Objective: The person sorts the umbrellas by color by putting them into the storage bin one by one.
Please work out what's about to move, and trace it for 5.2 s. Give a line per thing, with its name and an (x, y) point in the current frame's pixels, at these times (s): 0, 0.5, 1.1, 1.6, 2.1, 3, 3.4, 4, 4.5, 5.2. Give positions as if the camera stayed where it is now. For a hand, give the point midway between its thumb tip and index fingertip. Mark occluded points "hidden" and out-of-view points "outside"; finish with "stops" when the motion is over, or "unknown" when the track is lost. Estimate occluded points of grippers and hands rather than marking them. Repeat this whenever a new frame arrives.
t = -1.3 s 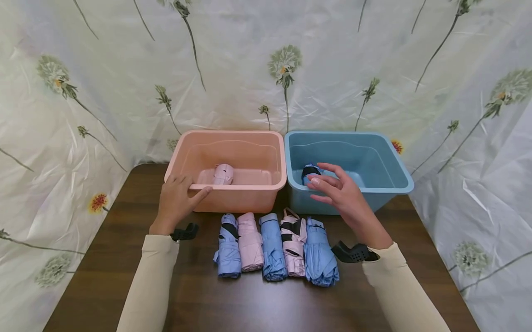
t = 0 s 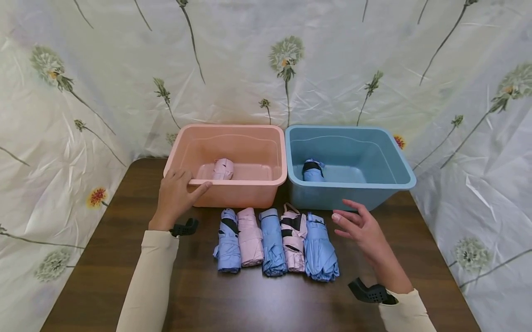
loosely folded blue umbrella: (319, 249) (319, 249) (319, 249) (319, 249) (319, 249) (319, 248) (323, 247) (329, 247) (333, 246) (336, 244)
right hand: (348, 206) (345, 221) (339, 230) (334, 231) (330, 231) (327, 230) (331, 230) (340, 230) (345, 228) (350, 226)

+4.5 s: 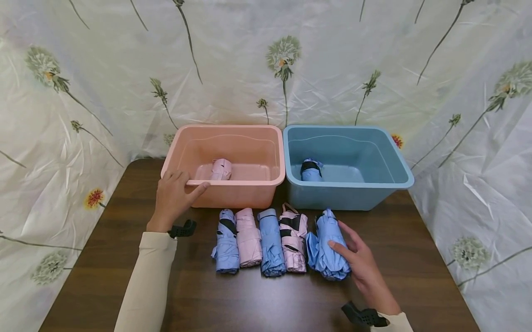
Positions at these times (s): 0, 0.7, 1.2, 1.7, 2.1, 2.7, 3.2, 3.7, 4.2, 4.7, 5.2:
loosely folded blue umbrella: (331, 246) (334, 244) (338, 241) (344, 235) (351, 224) (356, 196) (361, 179) (363, 164) (360, 156) (353, 149) (350, 150)
right hand: (343, 228) (348, 226) (352, 222) (359, 217) (368, 206) (371, 181) (374, 165) (378, 150) (373, 141) (368, 134) (364, 136)

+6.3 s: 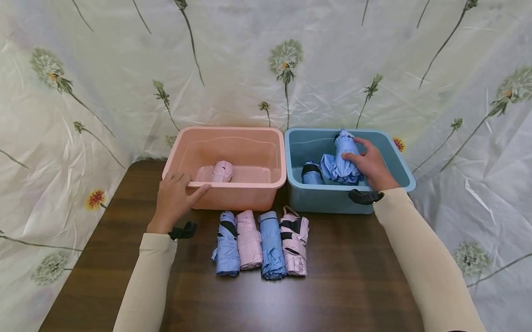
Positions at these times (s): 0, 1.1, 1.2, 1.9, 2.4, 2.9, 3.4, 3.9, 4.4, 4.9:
loosely folded blue umbrella: (345, 159) (342, 164) (342, 165) (341, 174) stops
right hand: (356, 146) (353, 154) (352, 155) (349, 158) (349, 156) (353, 147) (354, 144) (354, 146) (350, 150) (348, 157)

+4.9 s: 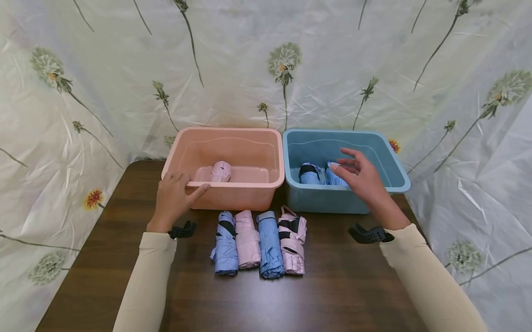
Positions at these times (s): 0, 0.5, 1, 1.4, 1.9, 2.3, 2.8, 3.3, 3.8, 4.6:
right hand: (345, 157) (343, 164) (335, 178) (329, 189) (323, 204) (320, 213) (314, 222) (311, 225) (306, 226) (300, 225)

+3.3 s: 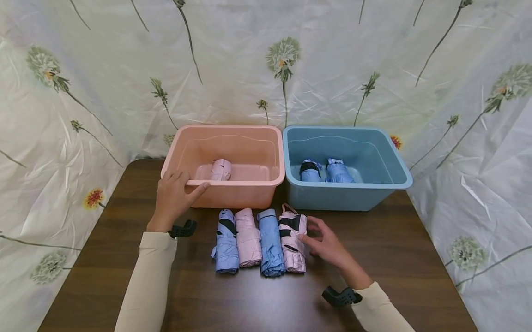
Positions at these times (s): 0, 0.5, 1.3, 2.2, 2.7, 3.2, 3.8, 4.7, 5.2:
pink and black folded umbrella: (293, 241) (293, 241) (292, 241) (293, 241) (298, 242) (303, 245) (306, 245) (306, 236) (303, 225)
right hand: (312, 223) (307, 224) (301, 223) (303, 223) (307, 225) (313, 228) (316, 227) (318, 218) (313, 206)

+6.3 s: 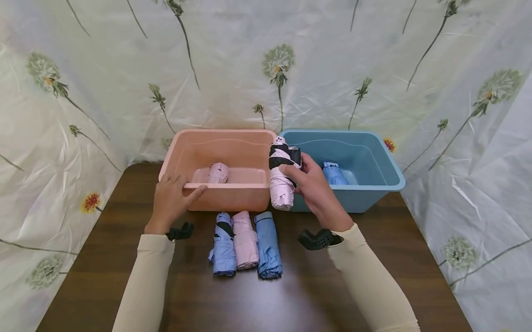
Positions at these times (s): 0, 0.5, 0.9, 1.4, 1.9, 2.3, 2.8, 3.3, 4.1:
pink and black folded umbrella: (283, 175) (278, 164) (271, 155) (256, 145) (247, 151) (245, 155) (244, 159) (243, 163) (246, 175)
right hand: (295, 158) (290, 150) (283, 141) (270, 134) (261, 139) (257, 143) (256, 148) (256, 154) (257, 149)

